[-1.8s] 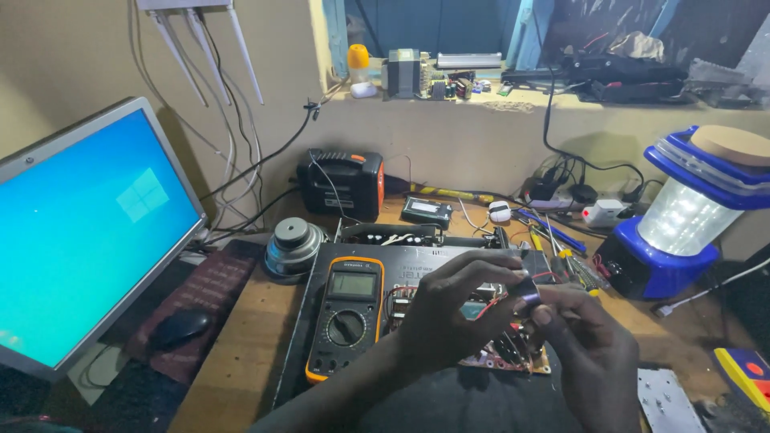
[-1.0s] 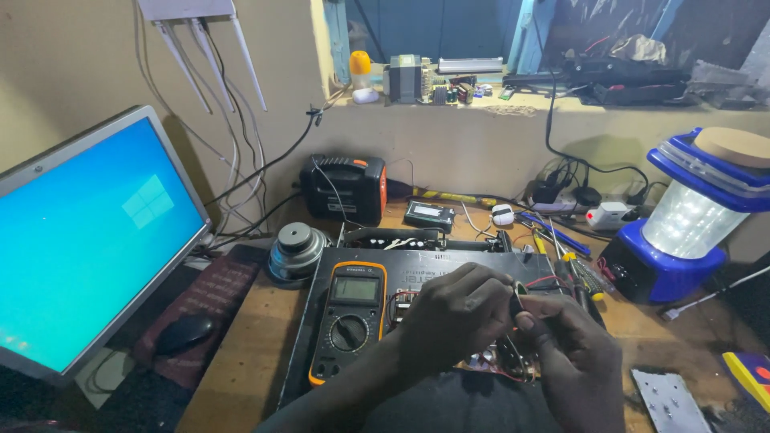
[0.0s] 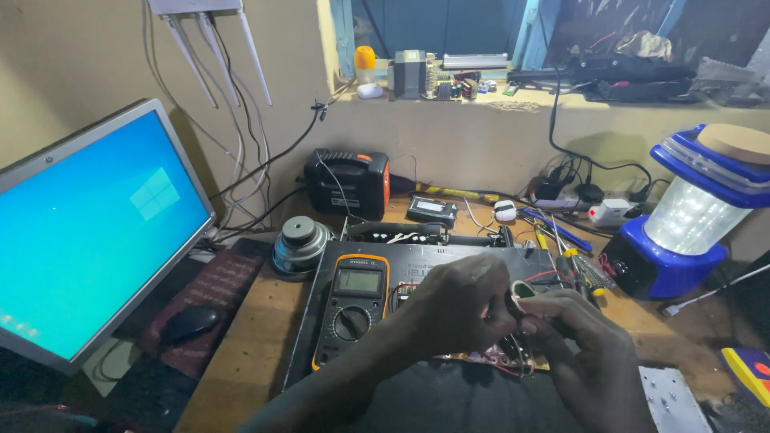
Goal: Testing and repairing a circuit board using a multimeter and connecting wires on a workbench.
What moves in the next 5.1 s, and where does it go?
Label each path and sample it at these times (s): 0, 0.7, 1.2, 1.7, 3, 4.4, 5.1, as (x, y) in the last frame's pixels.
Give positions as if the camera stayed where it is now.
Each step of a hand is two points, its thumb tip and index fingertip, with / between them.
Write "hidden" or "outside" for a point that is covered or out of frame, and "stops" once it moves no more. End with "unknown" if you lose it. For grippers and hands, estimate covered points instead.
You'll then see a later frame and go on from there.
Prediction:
roll of black electrical tape: (520, 298) (527, 293) (517, 293) (537, 315) (539, 319) (559, 322) (540, 303)
red alligator-clip wire: (491, 360) (486, 358) (481, 355) (481, 356) (495, 364) (505, 324) (507, 327)
left hand: (496, 302)/(485, 296) (508, 290)/(504, 294) (491, 285)/(487, 284) (513, 292)/(511, 288) (489, 371)/(508, 285) (518, 276)/(527, 270) (517, 275)/(529, 264)
right hand: (525, 327)/(517, 312) (533, 316)/(527, 300) (521, 319)/(516, 300) (592, 262)/(526, 254) (544, 316)/(543, 316) (563, 277)/(550, 288) (536, 272)/(531, 269)

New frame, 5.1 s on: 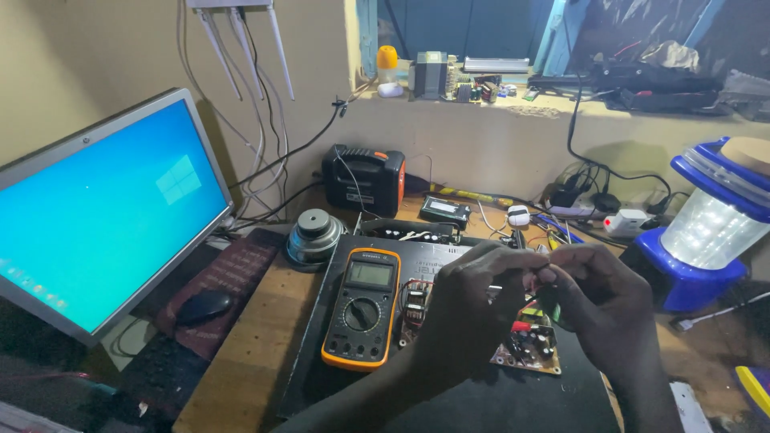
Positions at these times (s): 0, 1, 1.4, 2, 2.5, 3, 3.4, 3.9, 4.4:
red alligator-clip wire: (517, 320) (520, 320) (530, 354) (544, 358) (548, 389) (519, 385) (525, 372) (529, 372) (537, 372)
thin black wire: hidden hidden hidden (547, 318) (542, 332) (520, 324) (514, 315) (514, 317) (528, 318)
left hand: (530, 270)/(543, 260) (534, 271)/(535, 272) (539, 286)/(546, 296) (540, 277)/(541, 276) (565, 305)/(556, 290) (531, 276)/(537, 290) (529, 249)/(535, 270) (533, 243)/(524, 272) (562, 261)/(555, 258)
right hand: (549, 271)/(544, 268) (558, 288)/(555, 278) (561, 289)/(554, 276) (568, 285)/(557, 264) (579, 285)/(579, 276) (561, 283)/(554, 264) (551, 259)/(549, 254) (553, 263)/(550, 244) (573, 250)/(563, 241)

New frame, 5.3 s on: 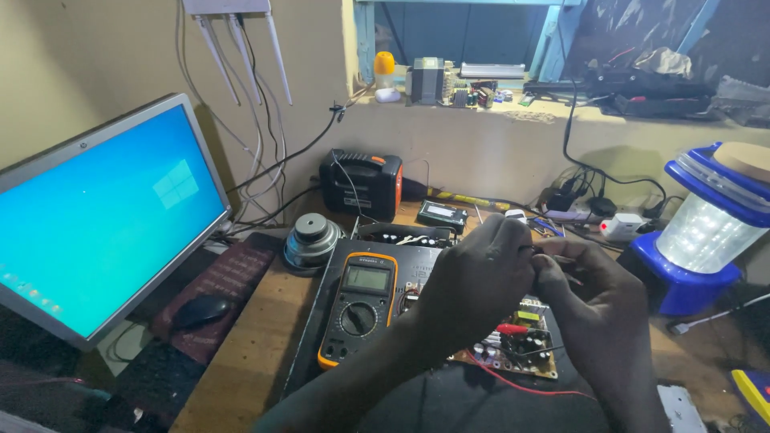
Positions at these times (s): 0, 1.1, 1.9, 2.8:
red alligator-clip wire: (514, 385) (511, 396) (499, 396) (493, 399)
thin black wire: (511, 351) (513, 361) (505, 363) (506, 370)
left hand: (525, 249)/(517, 256) (530, 245)/(533, 250) (515, 259)/(511, 256) (503, 258)/(496, 261)
right hand: (541, 260)/(535, 256) (542, 254)/(537, 272) (520, 261)/(514, 266) (514, 251)/(515, 258)

